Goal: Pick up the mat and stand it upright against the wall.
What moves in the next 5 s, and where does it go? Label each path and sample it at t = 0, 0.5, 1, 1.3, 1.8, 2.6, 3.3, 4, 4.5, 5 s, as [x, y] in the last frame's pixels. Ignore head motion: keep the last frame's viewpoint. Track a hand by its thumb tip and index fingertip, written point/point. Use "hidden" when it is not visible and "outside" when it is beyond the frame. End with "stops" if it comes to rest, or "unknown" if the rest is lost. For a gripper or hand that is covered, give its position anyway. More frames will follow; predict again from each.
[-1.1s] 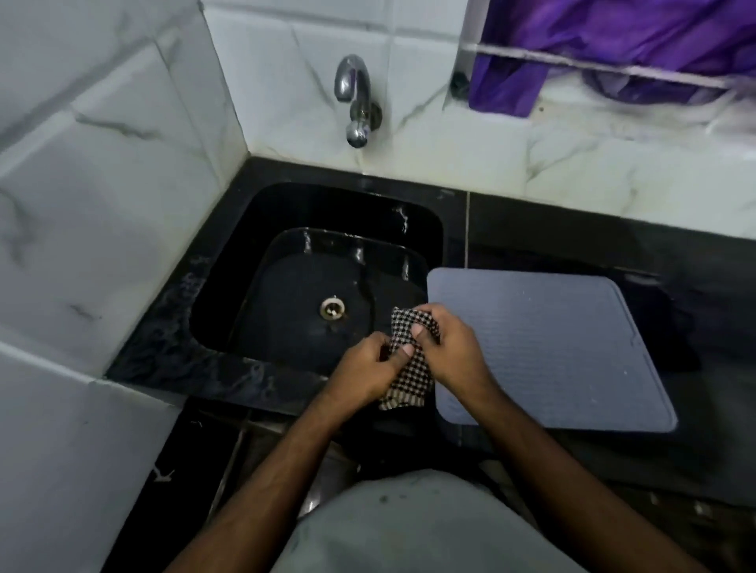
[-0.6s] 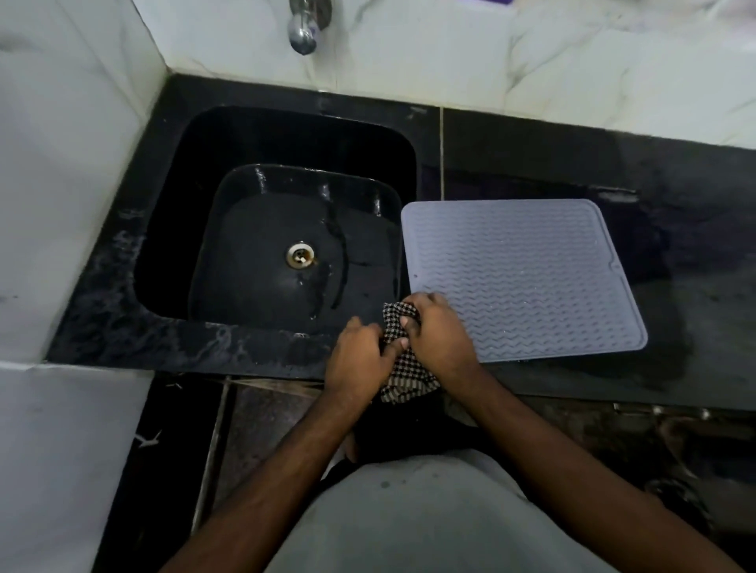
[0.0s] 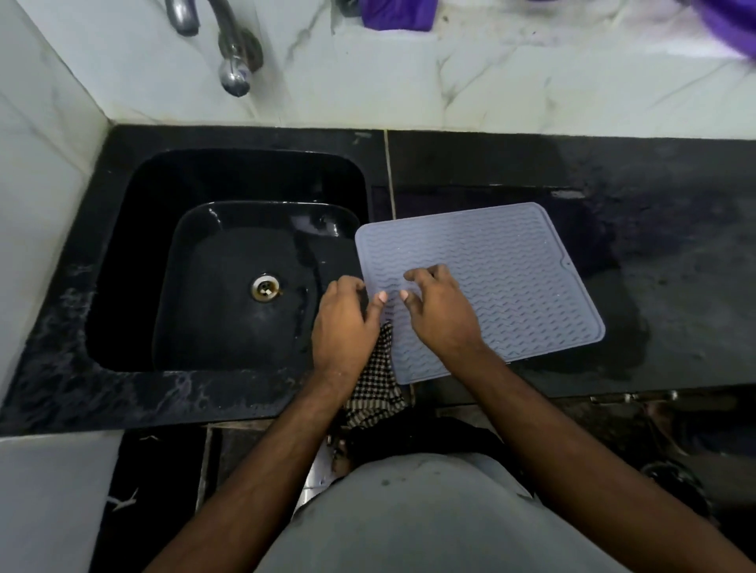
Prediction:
grey ribbed silicone mat: [478, 289] [487, 293] [476, 291] [468, 296] [510, 246] [482, 197] [465, 203] [477, 200] [480, 196] [486, 192]
left hand: [381, 292]/[363, 289] [418, 235]/[392, 225] [407, 236]/[369, 217] [398, 239]/[360, 225] [412, 160]/[419, 173] [400, 109]/[396, 112] [395, 125]/[387, 131] [389, 141]/[381, 140] [389, 146]/[380, 142] [396, 139]/[387, 137]
right hand: [405, 289]/[409, 275] [480, 227]/[476, 217] [518, 212]/[515, 197] [518, 218]/[514, 204] [607, 150]/[589, 150] [574, 120]/[558, 123] [534, 143]/[527, 134] [451, 157]/[451, 142] [426, 159]/[422, 137] [415, 161]/[416, 142]

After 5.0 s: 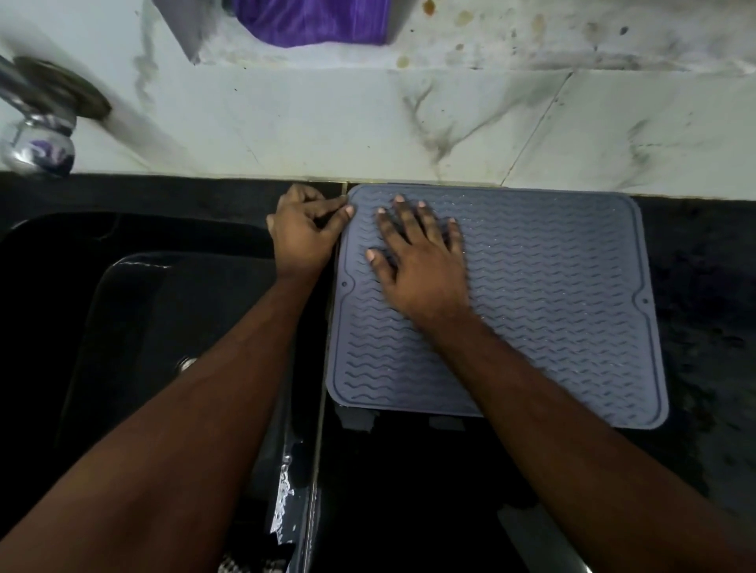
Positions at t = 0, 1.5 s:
left hand: [353, 206]/[345, 197] [338, 351]/[334, 321]
right hand: [376, 250]/[387, 209] [375, 349]/[383, 295]

